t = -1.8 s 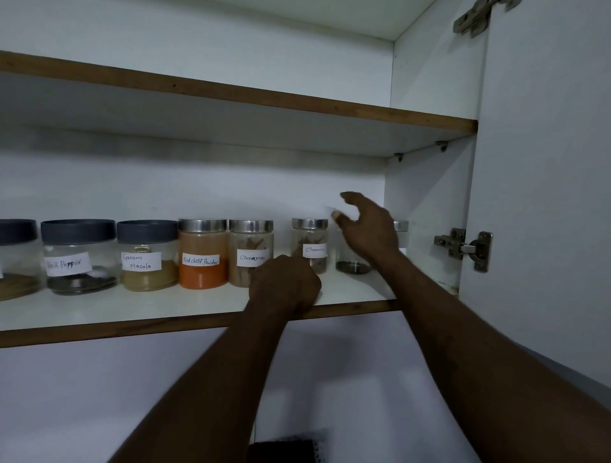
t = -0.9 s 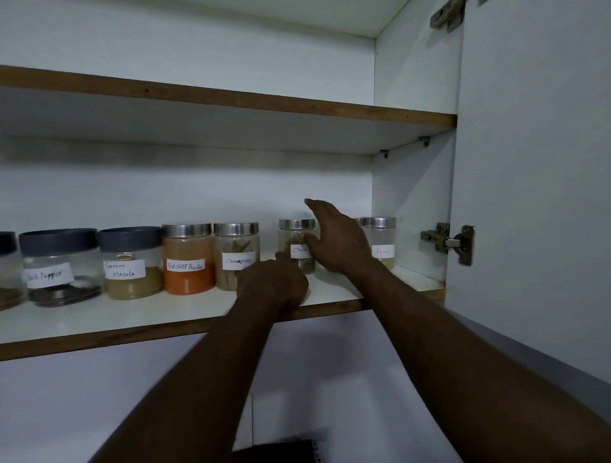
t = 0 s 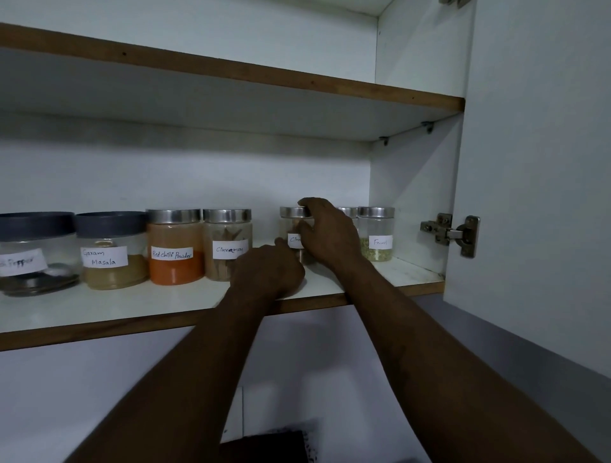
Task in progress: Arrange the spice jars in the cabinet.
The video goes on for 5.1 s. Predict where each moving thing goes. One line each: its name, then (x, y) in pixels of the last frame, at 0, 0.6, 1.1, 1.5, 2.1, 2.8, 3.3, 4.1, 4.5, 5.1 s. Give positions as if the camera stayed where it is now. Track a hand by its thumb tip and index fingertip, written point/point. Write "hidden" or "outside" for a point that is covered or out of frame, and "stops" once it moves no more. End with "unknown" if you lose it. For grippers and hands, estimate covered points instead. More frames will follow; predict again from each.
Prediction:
steel-lid black pepper jar: (349, 225) (332, 234) stops
steel-lid cinnamon jar: (228, 243) (228, 243) (228, 243) (228, 243) (228, 243) (246, 237) (249, 235) (258, 232) stops
red chilli powder jar: (176, 246) (176, 246) (176, 246) (176, 246) (176, 246) (176, 246) (176, 246) (176, 246) (194, 240) (200, 237)
left hand: (296, 261)/(279, 251) (295, 265)/(280, 250) (305, 267)/(308, 242) (306, 265)/(309, 241) (282, 274)/(284, 277) (249, 272)/(239, 274) (253, 269)/(243, 267) (193, 275)/(183, 286) (192, 283)/(177, 279) (205, 275)/(190, 276)
right hand: (300, 223)/(302, 198) (333, 232)/(336, 202) (333, 233)/(336, 202) (334, 229)/(333, 203) (305, 208)/(308, 191) (241, 244)/(255, 213) (243, 241)/(257, 209) (186, 245)/(191, 196) (191, 244)/(198, 203) (203, 240)/(208, 203)

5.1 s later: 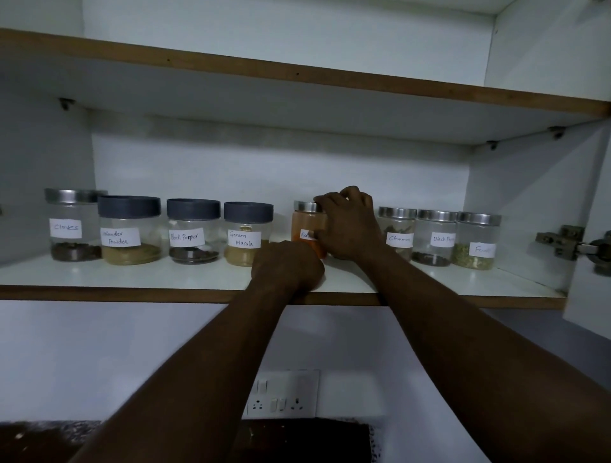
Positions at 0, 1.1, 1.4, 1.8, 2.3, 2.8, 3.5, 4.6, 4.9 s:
grey-lid garam masala jar: (247, 233) (259, 228) (263, 227) (261, 227) stops
grey-lid black pepper jar: (194, 231) (194, 231) (194, 231) (194, 231) (194, 231) (207, 225) (211, 223) stops
grey-lid coriander powder jar: (130, 230) (130, 230) (130, 230) (130, 230) (130, 230) (130, 230) (130, 230) (131, 225) (158, 224)
left hand: (319, 263)/(304, 263) (260, 257)/(246, 254) (265, 256)/(254, 255) (266, 253)/(251, 254) (197, 247)/(188, 254) (202, 254)/(195, 253) (207, 256)/(201, 256) (128, 251)/(98, 237) (144, 257)/(132, 251)
right hand: (314, 232)/(319, 200) (257, 230)/(264, 208) (265, 230)/(270, 211) (261, 229)/(266, 208) (208, 212)/(218, 177) (200, 227)/(206, 202) (211, 226)/(213, 202) (111, 228)/(124, 195) (150, 219)/(152, 198)

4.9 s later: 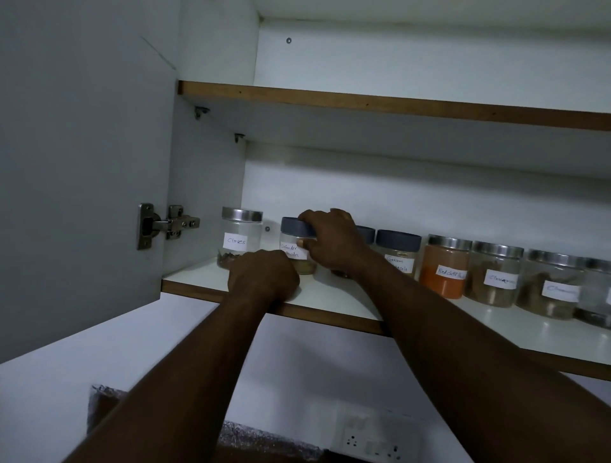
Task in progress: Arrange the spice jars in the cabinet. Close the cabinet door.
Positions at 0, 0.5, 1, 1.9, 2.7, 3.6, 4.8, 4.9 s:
steel-lid cloves jar: (240, 237) (240, 237) (240, 237) (250, 231) (250, 232) (248, 255) stops
wooden cabinet door: (84, 158) (84, 158) (84, 158) (84, 158) (84, 158) (84, 158) outside outside
left hand: (294, 276)/(281, 269) (298, 278)/(285, 271) (254, 261)/(250, 262) (254, 268)/(244, 259) (255, 263)/(247, 255) (204, 335)/(222, 311) unknown
right hand: (299, 241)/(300, 221) (307, 241)/(307, 226) (309, 216)/(317, 189) (254, 231)/(257, 210) (257, 231)/(260, 201) (243, 315)/(245, 311) unknown

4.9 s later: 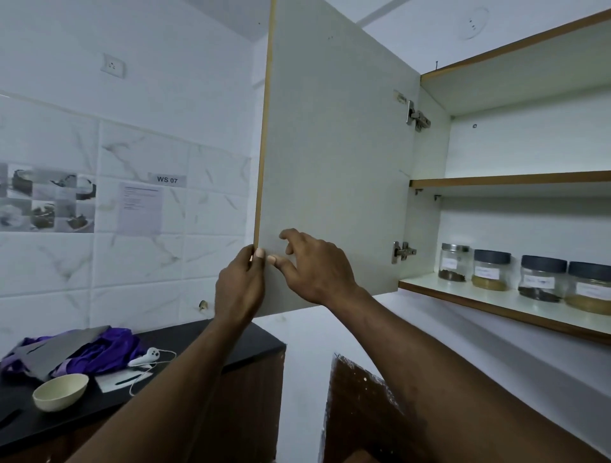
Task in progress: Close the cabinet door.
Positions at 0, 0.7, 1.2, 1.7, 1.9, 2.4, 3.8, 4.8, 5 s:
wooden cabinet door: (336, 162) (417, 173) (487, 170) (505, 179) (507, 178) (511, 176) (603, 203) stops
left hand: (256, 247)/(265, 251) (404, 258)/(400, 223) (596, 291)/(540, 233) outside/(593, 252) outside/(602, 254) outside/(606, 270) unknown
right hand: (272, 252)/(284, 231) (413, 220)/(430, 215) (608, 252)/outside outside outside outside unknown

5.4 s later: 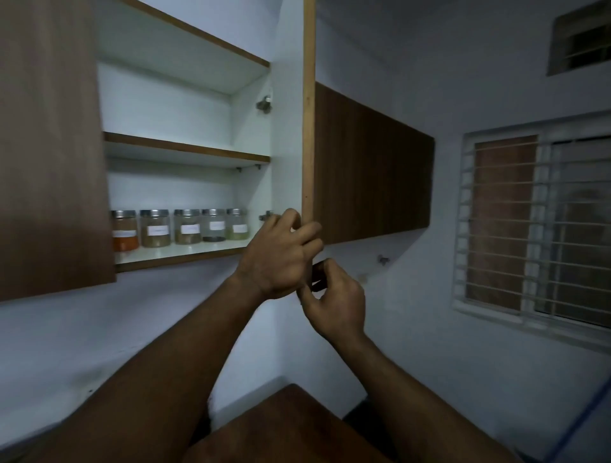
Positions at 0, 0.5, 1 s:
wooden cabinet door: (294, 138) (211, 139) (209, 146)
left hand: (314, 255)/(309, 248) (166, 271)/(174, 243) (126, 293)/(133, 244)
right hand: (298, 278)/(310, 277) (155, 279)/(171, 253) (140, 282)/(142, 246)

